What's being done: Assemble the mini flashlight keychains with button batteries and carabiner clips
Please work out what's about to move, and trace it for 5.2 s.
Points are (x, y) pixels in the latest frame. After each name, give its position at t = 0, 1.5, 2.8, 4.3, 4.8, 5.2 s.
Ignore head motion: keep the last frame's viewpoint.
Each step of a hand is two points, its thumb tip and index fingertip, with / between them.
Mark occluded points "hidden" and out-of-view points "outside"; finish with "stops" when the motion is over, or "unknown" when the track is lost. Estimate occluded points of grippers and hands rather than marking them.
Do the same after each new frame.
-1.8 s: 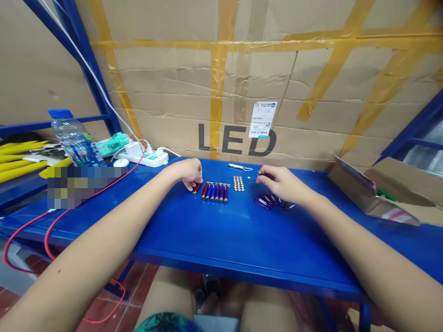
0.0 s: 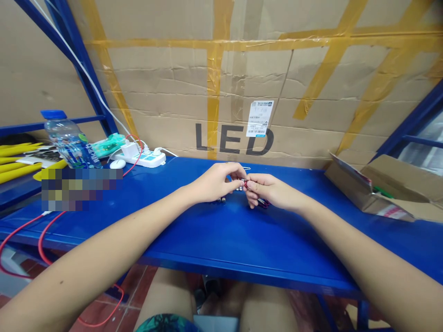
red carabiner clip: (246, 184) (246, 176) (259, 171) (272, 173) (287, 180) (284, 183)
left hand: (241, 182)/(244, 182) (243, 181)/(245, 183) (197, 178)/(200, 181) stops
right hand: (243, 183)/(250, 192) (246, 179)/(239, 175) (260, 173)/(252, 170) (277, 177)/(268, 174) (286, 181)/(279, 178) (281, 180)/(280, 181)

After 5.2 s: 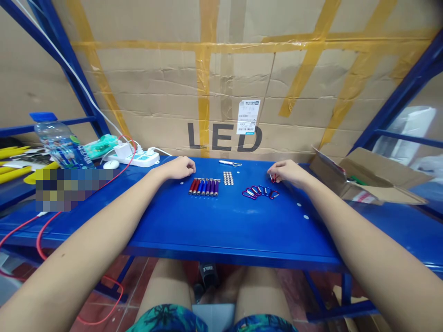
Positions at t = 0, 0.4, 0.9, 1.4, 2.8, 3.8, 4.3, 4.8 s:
red carabiner clip: (271, 176) (273, 178) (291, 194) (283, 201) (279, 199) stops
silver mini flashlight body: (226, 162) (226, 162) (226, 162) (226, 162) (226, 162) (234, 151) (238, 166) (241, 166)
silver carabiner clip: (237, 165) (237, 165) (237, 165) (237, 165) (237, 165) (238, 157) (244, 167) (247, 166)
left hand: (190, 172)/(194, 175) (190, 172)/(194, 175) (192, 173)/(194, 174) (193, 173)/(194, 174) (196, 169)/(198, 170) (234, 153)/(237, 153) (239, 169)/(239, 170) (242, 165)/(242, 173)
right hand: (269, 173)/(268, 175) (276, 175)/(271, 175) (294, 194)/(292, 193) (287, 200)/(289, 199) (278, 179)/(279, 180) (255, 159)/(252, 157) (242, 168)/(246, 179) (244, 166)/(248, 175)

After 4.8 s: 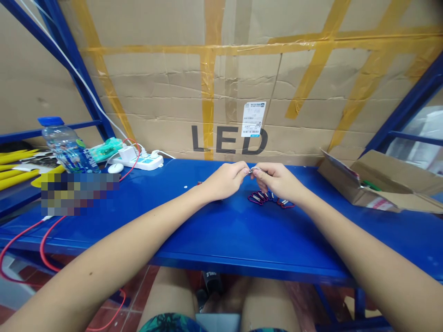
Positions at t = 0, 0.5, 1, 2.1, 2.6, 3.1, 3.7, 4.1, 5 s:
silver mini flashlight body: (248, 171) (231, 165) (235, 169) (226, 169) hidden hidden (212, 159) (183, 183) (184, 183)
silver carabiner clip: (254, 172) (259, 169) (259, 169) (241, 165) (242, 167) (242, 167) (251, 165) (254, 165) (250, 170)
left hand: (248, 170)/(248, 178) (229, 166)/(231, 168) (230, 172)/(234, 175) (224, 170)/(232, 172) (225, 170)/(232, 174) (227, 171)/(233, 175) (213, 161)/(215, 159) (190, 179)/(188, 178) (185, 184)/(188, 180)
right hand: (251, 170)/(255, 180) (257, 165)/(259, 176) (258, 168)/(259, 178) (242, 166)/(242, 171) (241, 168)/(242, 173) (242, 168)/(241, 173) (248, 165)/(247, 172) (252, 166)/(252, 175) (250, 171)/(251, 180)

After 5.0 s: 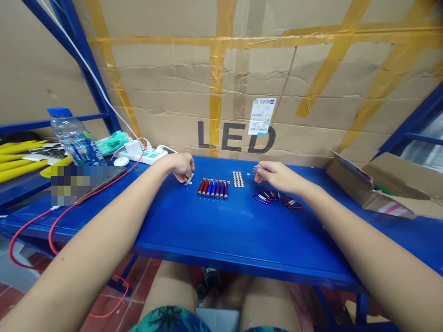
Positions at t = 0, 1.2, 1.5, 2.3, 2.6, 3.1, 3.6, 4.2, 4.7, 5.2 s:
silver mini flashlight body: (189, 179) (197, 186) stops
silver carabiner clip: (257, 169) (256, 170) (255, 171) (254, 172) (254, 171) (248, 170) (247, 165) (250, 171) (247, 176) (250, 169)
left hand: (190, 180)/(193, 176) (199, 184)/(201, 178) (198, 184)/(200, 177) (198, 183)/(201, 177) (200, 167)/(202, 166) (247, 174)/(244, 170) (244, 169)/(238, 168) (247, 173)/(242, 173) (245, 171)/(245, 171) (208, 153)/(209, 155)
right hand: (256, 169)/(257, 178) (255, 172)/(258, 180) (255, 172)/(257, 181) (254, 173)/(257, 181) (252, 171)/(257, 180) (245, 170)/(251, 179) (249, 163)/(252, 161) (245, 166)/(251, 169) (241, 175)/(248, 176) (249, 169)/(248, 171)

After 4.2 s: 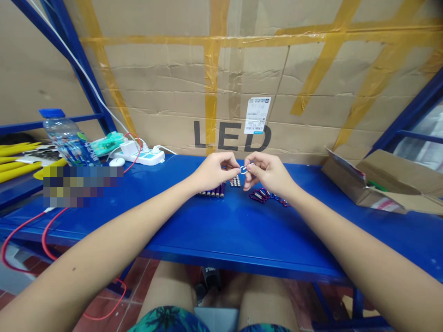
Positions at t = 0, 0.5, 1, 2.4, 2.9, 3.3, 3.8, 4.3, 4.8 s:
silver carabiner clip: (244, 170) (241, 175) (246, 167) (245, 170) (243, 170) (240, 172) (242, 167) (272, 165) (290, 176)
left hand: (241, 171)/(237, 172) (240, 169)/(239, 170) (203, 153)/(205, 155) (195, 176)/(197, 179) (217, 162)/(216, 164) (241, 172)/(238, 177) (240, 166)/(240, 171) (204, 147)/(205, 152) (197, 152)/(197, 157)
right hand: (239, 165)/(246, 167) (236, 174)/(243, 175) (244, 168)/(243, 170) (245, 170)/(243, 173) (242, 170)/(241, 174) (240, 170)/(240, 178) (244, 169)/(235, 169) (270, 163)/(268, 163) (282, 171)/(283, 170)

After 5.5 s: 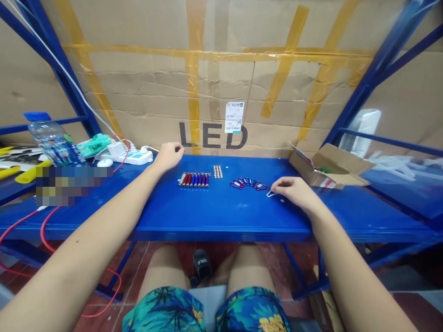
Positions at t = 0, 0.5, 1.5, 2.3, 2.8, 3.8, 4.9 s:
left hand: (183, 149)/(184, 154) (182, 150)/(184, 153) (183, 150)/(185, 155) (184, 151)/(186, 156) (185, 164)/(180, 169) (197, 158)/(196, 163) (211, 175)/(214, 177)
right hand: (271, 189)/(272, 190) (273, 192)/(271, 192) (264, 192)/(271, 190) (266, 174)/(270, 177) (253, 164)/(257, 167) (256, 159)/(259, 164) (253, 160)/(256, 165)

